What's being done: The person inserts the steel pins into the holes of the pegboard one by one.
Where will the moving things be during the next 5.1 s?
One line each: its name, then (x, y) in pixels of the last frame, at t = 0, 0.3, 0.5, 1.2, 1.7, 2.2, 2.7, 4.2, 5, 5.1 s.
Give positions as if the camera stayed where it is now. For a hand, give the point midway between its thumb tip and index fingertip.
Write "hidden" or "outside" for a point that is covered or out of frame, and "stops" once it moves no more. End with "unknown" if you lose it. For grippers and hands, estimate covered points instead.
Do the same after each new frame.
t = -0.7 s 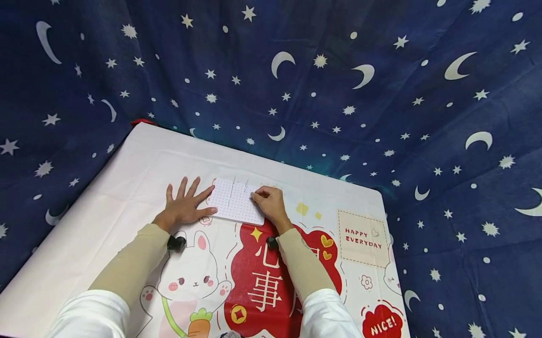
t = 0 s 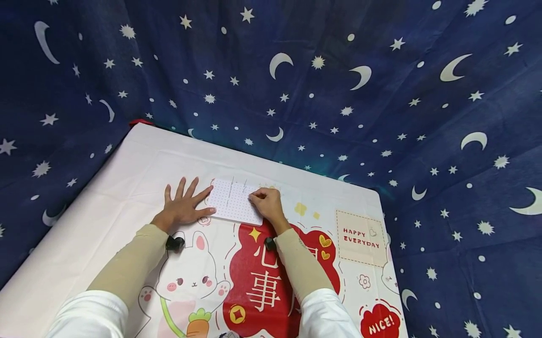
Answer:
thin steel pin: hidden hidden hidden hidden hidden hidden hidden (276, 200) (254, 196) (253, 196)
right hand: (251, 196) (251, 197) (251, 197) (252, 196) (280, 203) (278, 209) (273, 210) (277, 200) (255, 197) (253, 197)

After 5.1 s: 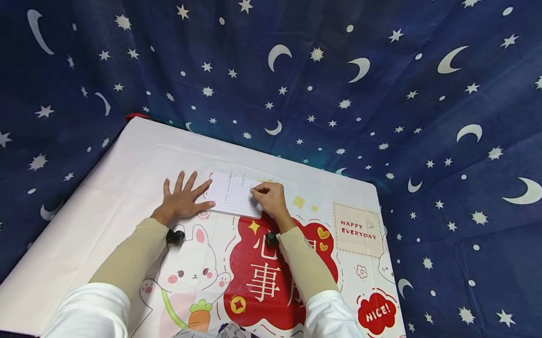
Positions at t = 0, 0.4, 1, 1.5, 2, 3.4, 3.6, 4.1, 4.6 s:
right hand: (252, 190) (249, 191) (248, 192) (247, 193) (246, 194) (276, 197) (284, 198) (272, 202) (272, 205)

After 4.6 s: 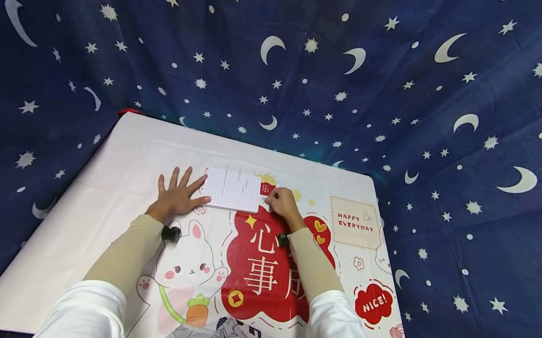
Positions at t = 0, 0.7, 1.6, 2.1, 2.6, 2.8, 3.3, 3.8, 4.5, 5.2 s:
thin steel pin: hidden hidden hidden (268, 201) (265, 197) (261, 195) (248, 192) (239, 190) (239, 191) (238, 194)
right hand: (269, 200) (272, 200) (267, 203) (267, 205) (266, 198) (262, 196) (248, 193) (239, 192) stops

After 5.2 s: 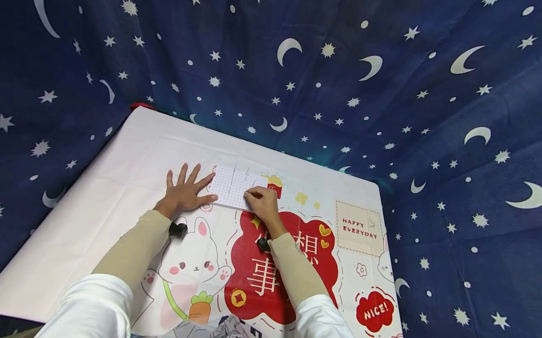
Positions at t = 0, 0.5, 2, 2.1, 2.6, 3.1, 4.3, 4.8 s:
thin steel pin: hidden hidden hidden hidden (277, 202) (266, 198) (238, 190) (237, 191)
right hand: (245, 193) (245, 194) (274, 205) (274, 206) (275, 205) (266, 199) (239, 192) (237, 191)

